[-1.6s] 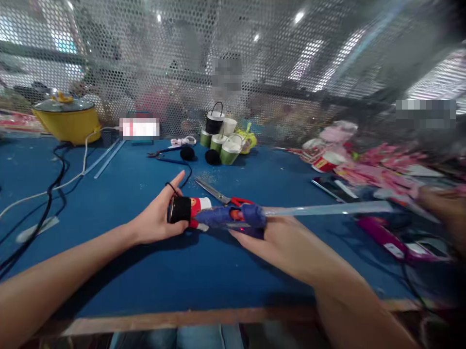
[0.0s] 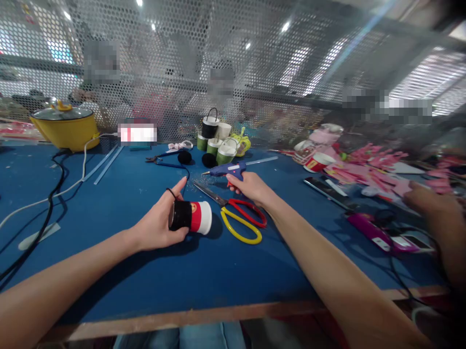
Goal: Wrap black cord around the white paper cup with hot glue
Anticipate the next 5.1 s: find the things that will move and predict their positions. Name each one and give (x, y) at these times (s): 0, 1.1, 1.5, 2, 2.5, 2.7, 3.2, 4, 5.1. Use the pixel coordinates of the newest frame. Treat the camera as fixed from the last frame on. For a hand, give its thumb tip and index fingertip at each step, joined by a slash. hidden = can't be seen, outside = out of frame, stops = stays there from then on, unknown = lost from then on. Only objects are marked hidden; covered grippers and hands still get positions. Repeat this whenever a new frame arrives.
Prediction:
red and white paper cup wrapped in black cord: (191, 216) (194, 221) stops
blue hot glue gun: (229, 171) (230, 183) (230, 183) (230, 183) (230, 183) (230, 183) (230, 183) (230, 183) (221, 180)
black cord: (171, 191) (195, 189) (196, 188) (192, 186) (193, 192) (192, 193) (192, 193) (190, 191) (185, 180)
left hand: (184, 226)/(184, 177) (188, 231)/(192, 183) (187, 235)/(194, 186) (187, 236)/(201, 190) (193, 225)/(186, 189) (193, 223)/(187, 189) (193, 227)/(188, 188) (193, 231)/(189, 187) (190, 232)/(197, 200)
right hand: (227, 175)/(231, 187) (196, 193)/(201, 198) (192, 195)/(200, 201) (193, 198)/(198, 206) (194, 201)/(201, 209) (192, 204)/(198, 211) (194, 203)/(200, 210) (192, 203)/(194, 207) (228, 189)/(228, 185)

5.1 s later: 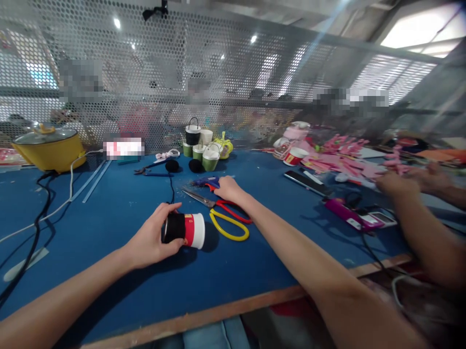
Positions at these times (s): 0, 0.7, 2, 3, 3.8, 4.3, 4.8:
red and white paper cup wrapped in black cord: (184, 229) (178, 219) (177, 220) (179, 222) (179, 221) (177, 220) (176, 218)
blue hot glue gun: (209, 183) (214, 193) (214, 208) (213, 199) (212, 200) (213, 212) (212, 215)
left hand: (180, 237)/(184, 206) (175, 227)/(177, 197) (173, 227)/(176, 195) (172, 233)/(180, 197) (171, 232)/(180, 197) (171, 230)/(177, 195) (173, 229)/(177, 194)
right hand: (216, 192)/(215, 188) (210, 207)/(220, 214) (213, 216)/(226, 228) (215, 209)/(227, 220) (215, 210)/(229, 222) (216, 223)/(226, 234) (216, 225)/(216, 227)

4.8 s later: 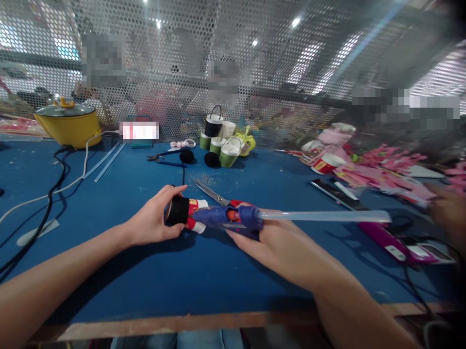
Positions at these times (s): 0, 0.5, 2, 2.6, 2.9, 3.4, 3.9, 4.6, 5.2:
red and white paper cup wrapped in black cord: (186, 212) (186, 212) (188, 212) (189, 215) (189, 218) (190, 215) (194, 222) (199, 223) (195, 218)
blue hot glue gun: (232, 217) (231, 220) (229, 174) (231, 182) stops
black cord: (183, 177) (183, 177) (183, 177) (182, 175) (183, 172) (194, 181) (194, 188) stops
left hand: (182, 223)/(190, 187) (183, 222)/(189, 187) (181, 222)/(190, 183) (181, 222)/(189, 179) (182, 225)/(188, 176) (186, 224)/(185, 177) (185, 231)/(192, 184) (190, 235)/(199, 194) (192, 222)/(193, 203)
right hand: (231, 227)/(230, 229) (232, 227)/(225, 225) (226, 183)/(229, 184) (184, 193)/(186, 193) (178, 193)/(183, 193) (194, 178)/(203, 184) (191, 186)/(199, 193) (197, 191)/(201, 201) (195, 192)/(200, 199)

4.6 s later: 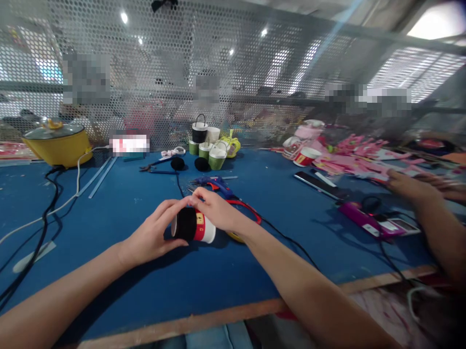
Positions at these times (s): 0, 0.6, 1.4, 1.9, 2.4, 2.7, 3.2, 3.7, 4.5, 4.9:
red and white paper cup wrapped in black cord: (194, 226) (189, 222) (186, 223) (180, 222) (187, 226) (192, 236) (189, 227) (185, 221) (178, 214) (177, 212)
blue hot glue gun: (218, 184) (218, 184) (218, 184) (218, 184) (218, 184) (218, 184) (209, 183) (216, 167) (220, 199) (222, 213)
black cord: (181, 190) (183, 191) (181, 193) (178, 193) (177, 195) (158, 206) (167, 198) (163, 195) (157, 190) (156, 190)
left hand: (187, 239)/(191, 199) (188, 226)/(187, 208) (188, 227)/(186, 208) (183, 223)/(182, 209) (184, 231)/(185, 215) (187, 242)/(191, 203) (187, 233)/(174, 186) (183, 229)/(171, 182) (176, 220)/(164, 179) (177, 218)/(164, 178)
right hand: (189, 196)/(194, 205) (187, 197)/(192, 204) (184, 201)/(190, 208) (181, 203)/(185, 211) (166, 181)/(172, 183) (144, 191)/(152, 194) (210, 186)/(213, 182) (226, 185)/(225, 184) unknown

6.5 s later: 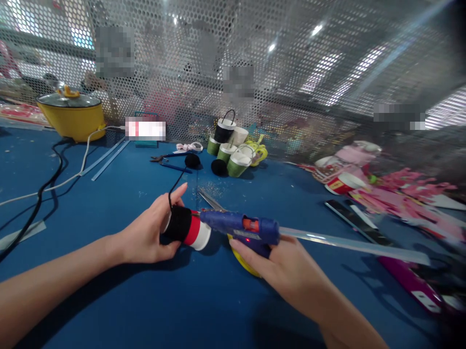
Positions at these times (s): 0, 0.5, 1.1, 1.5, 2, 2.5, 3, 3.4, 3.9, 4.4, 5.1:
red and white paper cup wrapped in black cord: (187, 228) (186, 225) (183, 216) (184, 221) (186, 225) (186, 225) (182, 216) (182, 217) (185, 220) (182, 231) (194, 237)
blue hot glue gun: (243, 227) (243, 232) (234, 243) (242, 236) (239, 223) (237, 221) (234, 235) (236, 228) (227, 182) (233, 191) (233, 191)
black cord: (170, 195) (168, 192) (164, 188) (167, 190) (168, 193) (168, 192) (164, 188) (163, 186) (166, 190) (167, 195) (197, 196)
left hand: (177, 238)/(186, 183) (178, 236)/(182, 179) (181, 229)/(175, 176) (181, 232)/(180, 176) (177, 234)/(181, 180) (179, 235)/(182, 179) (180, 228)/(173, 174) (180, 226)/(174, 174) (181, 228)/(178, 173) (182, 233)/(179, 174) (187, 249)/(187, 186)
right hand: (233, 235)/(225, 230) (235, 240)/(229, 243) (229, 251)/(225, 241) (234, 243)/(225, 239) (229, 233)/(226, 237) (227, 231)/(230, 245) (229, 247)/(223, 239) (228, 239)/(225, 235) (230, 183)/(237, 197) (166, 216)/(172, 221) (196, 201)/(206, 212)

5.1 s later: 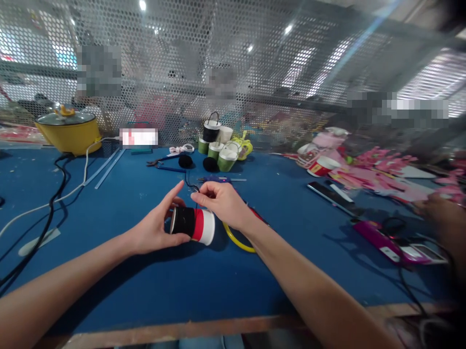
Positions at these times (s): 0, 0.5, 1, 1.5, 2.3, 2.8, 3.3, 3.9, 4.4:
red and white paper cup wrapped in black cord: (193, 224) (196, 227) (194, 222) (190, 220) (192, 218) (194, 214) (196, 216) (191, 206) (188, 204)
blue hot glue gun: (221, 180) (221, 180) (221, 180) (221, 180) (221, 180) (221, 180) (221, 180) (221, 180) (224, 172)
black cord: (191, 189) (193, 190) (192, 189) (191, 189) (192, 186) (193, 183) (194, 179) (170, 184) (168, 184)
left hand: (188, 235)/(182, 182) (186, 239)/(188, 189) (188, 236)/(186, 187) (189, 223)/(184, 201) (189, 229)/(188, 206) (195, 219)/(193, 205) (196, 222)/(195, 204) (191, 215)/(179, 176) (189, 214)/(178, 174)
right hand: (190, 193)/(201, 202) (188, 200)/(199, 205) (193, 194)/(200, 203) (192, 198)/(198, 205) (192, 197)/(196, 205) (195, 194)/(199, 202) (193, 185)/(196, 189) (220, 171)/(223, 175) (228, 184)/(228, 177)

